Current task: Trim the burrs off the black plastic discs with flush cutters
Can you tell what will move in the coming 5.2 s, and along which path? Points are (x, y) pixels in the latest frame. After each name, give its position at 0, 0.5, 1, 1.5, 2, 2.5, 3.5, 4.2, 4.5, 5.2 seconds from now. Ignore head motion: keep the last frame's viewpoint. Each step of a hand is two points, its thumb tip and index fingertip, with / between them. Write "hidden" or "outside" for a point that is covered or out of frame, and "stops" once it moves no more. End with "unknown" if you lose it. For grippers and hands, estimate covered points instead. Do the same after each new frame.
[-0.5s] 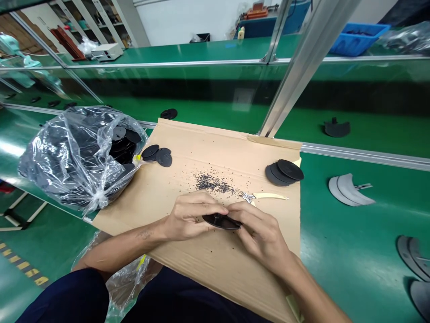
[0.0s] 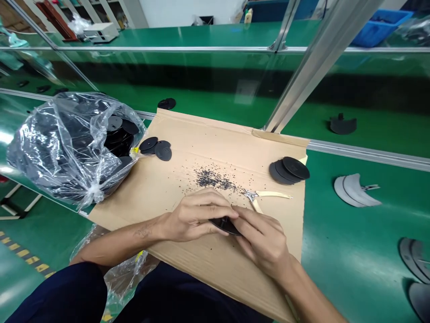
bunch of black plastic discs: (225, 225) (222, 223) (217, 231) (212, 236) (222, 216) (215, 199) (218, 201) (218, 108) (215, 105) (222, 115)
cream-handled flush cutters: (259, 197) (259, 197) (259, 197) (259, 197) (258, 197) (257, 197) (245, 210) (257, 208) (257, 210) (262, 222)
left hand: (230, 232)/(241, 216) (232, 230)/(236, 218) (228, 219)/(231, 219) (228, 229)/(228, 230) (229, 226)/(239, 210) (220, 201)/(225, 187) (221, 205)/(227, 195) (218, 90)/(215, 91) (212, 95)/(209, 91) (226, 111)/(229, 108)
right hand: (237, 220)/(225, 219) (230, 225)/(221, 224) (229, 226)/(227, 214) (228, 233)/(226, 234) (239, 226)/(242, 206) (259, 202)/(256, 191) (245, 208)/(245, 197) (247, 206)/(257, 203) (247, 208)/(257, 206) (275, 192)/(275, 188)

